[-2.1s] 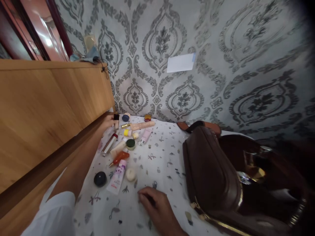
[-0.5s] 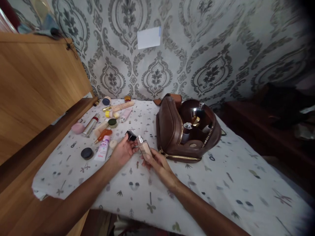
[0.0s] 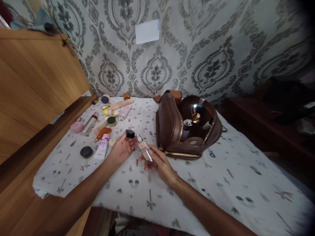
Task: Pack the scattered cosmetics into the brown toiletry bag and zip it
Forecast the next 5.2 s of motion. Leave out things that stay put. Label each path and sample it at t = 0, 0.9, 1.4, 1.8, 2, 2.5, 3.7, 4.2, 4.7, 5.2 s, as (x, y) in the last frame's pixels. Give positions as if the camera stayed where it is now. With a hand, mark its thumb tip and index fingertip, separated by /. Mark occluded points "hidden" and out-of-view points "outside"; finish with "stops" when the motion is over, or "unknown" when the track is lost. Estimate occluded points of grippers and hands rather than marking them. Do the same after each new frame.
beige foundation bottle: (145, 150) (144, 150) (145, 152) (145, 150) (146, 147) (145, 150) (147, 161) (148, 166) (147, 169) (193, 150)
black square foundation cap: (130, 134) (134, 137) (137, 140) (138, 139) (140, 135) (139, 138) (145, 146) (149, 154) (149, 161) (219, 137)
left hand: (127, 130)/(134, 134) (136, 135)/(136, 133) (141, 141)/(140, 136) (137, 138)/(139, 135) (139, 140)/(140, 132) (141, 141)/(142, 143) (145, 152)/(144, 148) (149, 170)/(150, 165) (150, 171)/(149, 166) (152, 171)/(155, 160)
right hand: (148, 149)/(141, 150) (143, 155)/(141, 147) (145, 156)/(144, 147) (145, 154)/(142, 147) (150, 147)/(144, 147) (148, 151)/(144, 146) (146, 151)/(146, 150) (149, 161)/(146, 154) (150, 169)/(148, 164) (204, 152)/(203, 138)

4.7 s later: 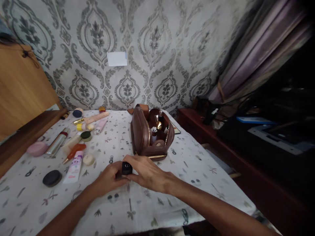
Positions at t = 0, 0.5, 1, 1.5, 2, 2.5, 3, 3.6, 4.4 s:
beige foundation bottle: (125, 176) (154, 148) (164, 127) (158, 135) hidden hidden hidden hidden hidden
black square foundation cap: (127, 168) (167, 136) (171, 118) (162, 129) (156, 135) hidden hidden hidden hidden
left hand: (129, 178)/(127, 174) (130, 177)/(133, 167) (161, 157)/(161, 141) (158, 163)/(163, 153) (157, 164)/(163, 152) (156, 164)/(163, 152) (155, 165)/(162, 153) (155, 165)/(162, 153) (155, 163)/(160, 146)
right hand: (128, 175)/(126, 170) (159, 148)/(159, 138) (167, 125)/(167, 119) (162, 134)/(159, 129) (161, 139)/(155, 133) (160, 140)/(157, 135) (160, 134)/(158, 131) (160, 130)/(159, 134) (160, 130)/(156, 133)

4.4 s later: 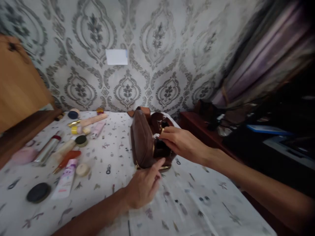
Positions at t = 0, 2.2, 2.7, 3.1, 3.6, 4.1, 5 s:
amber bottle with gold cap: (59, 117) hidden hidden hidden (70, 128) (65, 123) (118, 178)
left hand: (159, 179)/(165, 160) (68, 119)/(66, 116) (69, 120)/(66, 118) unknown

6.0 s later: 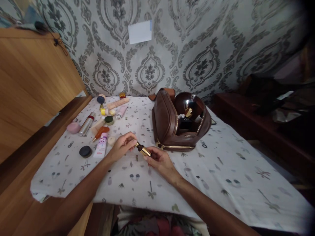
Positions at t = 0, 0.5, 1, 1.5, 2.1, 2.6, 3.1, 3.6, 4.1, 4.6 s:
amber bottle with gold cap: (143, 149) (144, 149) (143, 149) (145, 149) (178, 152) (216, 115) (195, 124) (193, 132) (193, 130) (193, 129)
left hand: (138, 140)/(136, 143) (138, 142)/(138, 139) (139, 143)/(137, 143) (144, 152)/(145, 148) (179, 159)/(175, 159) (185, 151)/(188, 137) (178, 152)/(188, 138) (176, 153)/(186, 138) (176, 153)/(186, 137) (176, 156)/(183, 133)
right hand: (142, 157)/(142, 152) (142, 156)/(142, 154) (143, 156)/(142, 154) (147, 156)/(143, 155) (180, 149)/(173, 146) (232, 109)/(231, 106) (194, 122)/(195, 125) (194, 131)/(195, 132) (195, 129)/(194, 131) (173, 152)/(183, 163)

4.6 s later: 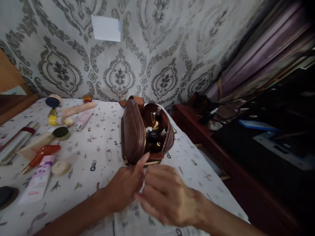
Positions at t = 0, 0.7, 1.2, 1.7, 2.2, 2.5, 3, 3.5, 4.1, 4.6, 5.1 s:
shiny gold bottle: (53, 112) (53, 112) (53, 112) (57, 111) (80, 126) (102, 142) (101, 158) (100, 161) (100, 161) (100, 163) (98, 165)
left hand: (142, 179)/(149, 152) (66, 132)/(72, 125) (46, 113)/(45, 115) (60, 107)/(51, 109) unknown
right hand: (135, 191)/(147, 201) (69, 197)/(93, 201) (71, 189)/(93, 197) (80, 189)/(99, 194) (91, 172)/(94, 184) (111, 152)/(101, 157) (106, 168)/(101, 167) (100, 174)/(101, 170) (101, 174)/(103, 170) (100, 173)/(102, 171) (97, 177)/(100, 173)

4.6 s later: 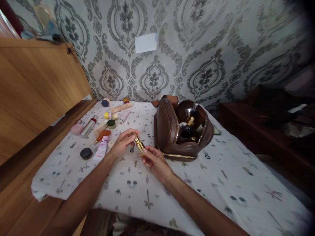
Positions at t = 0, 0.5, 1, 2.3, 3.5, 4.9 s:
shiny gold bottle: (140, 146) (138, 146) (140, 146) (139, 147) (188, 163) (186, 136)
left hand: (136, 135)/(140, 135) (135, 134)/(133, 138) (137, 137)/(138, 137) (137, 137)/(138, 131) (185, 176)/(191, 167) (180, 165)/(189, 150)
right hand: (142, 149)/(142, 151) (140, 151)/(140, 151) (144, 148)/(141, 152) (144, 148)/(138, 152) (191, 160)/(183, 154) (184, 137)/(186, 138)

